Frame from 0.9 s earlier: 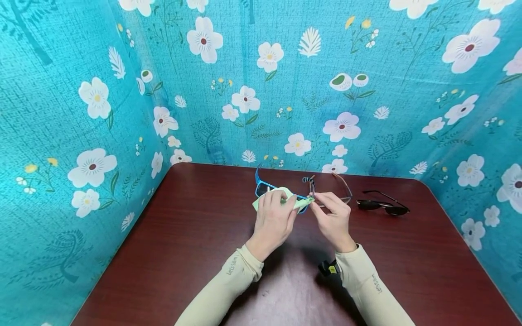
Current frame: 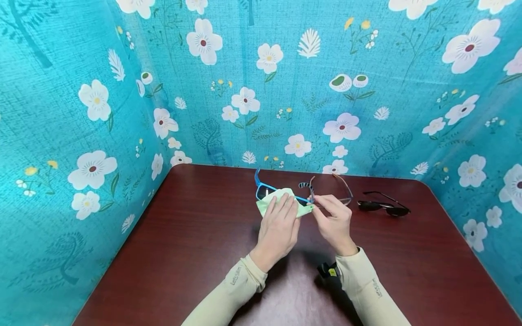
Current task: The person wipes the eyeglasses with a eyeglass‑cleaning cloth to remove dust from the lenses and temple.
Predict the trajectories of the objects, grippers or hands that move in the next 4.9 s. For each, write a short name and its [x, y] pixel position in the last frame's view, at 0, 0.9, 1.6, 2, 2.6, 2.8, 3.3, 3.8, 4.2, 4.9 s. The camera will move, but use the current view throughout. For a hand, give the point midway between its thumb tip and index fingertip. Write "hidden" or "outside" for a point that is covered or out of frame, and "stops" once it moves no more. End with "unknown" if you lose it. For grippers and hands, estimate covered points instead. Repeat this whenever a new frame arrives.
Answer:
light green cleaning cloth: [282, 201] [288, 204] [289, 204] [291, 205] [291, 208] [290, 209] [283, 207] [286, 207] [289, 212] [292, 215]
left hand: [302, 210] [309, 214] [309, 214] [311, 214] [308, 217] [306, 217] [286, 207] [288, 202] [295, 203] [296, 213]
right hand: [316, 202] [316, 201] [317, 201] [312, 204] [317, 201] [317, 200] [322, 198] [313, 200] [304, 203] [305, 207]

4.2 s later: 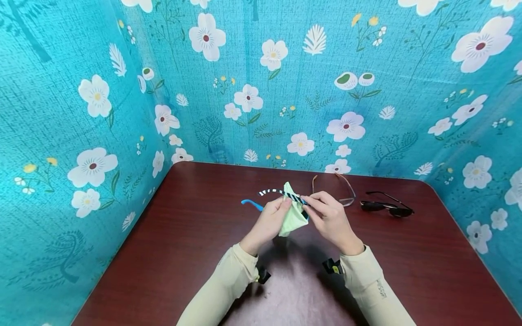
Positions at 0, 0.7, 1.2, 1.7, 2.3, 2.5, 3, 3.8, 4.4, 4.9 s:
light green cleaning cloth: [293, 212] [296, 216] [294, 214] [287, 211] [290, 213] [284, 209] [265, 198] [268, 198] [248, 192] [235, 195]
left hand: [298, 203] [300, 214] [299, 208] [295, 201] [298, 207] [291, 202] [271, 188] [274, 188] [254, 183] [244, 188]

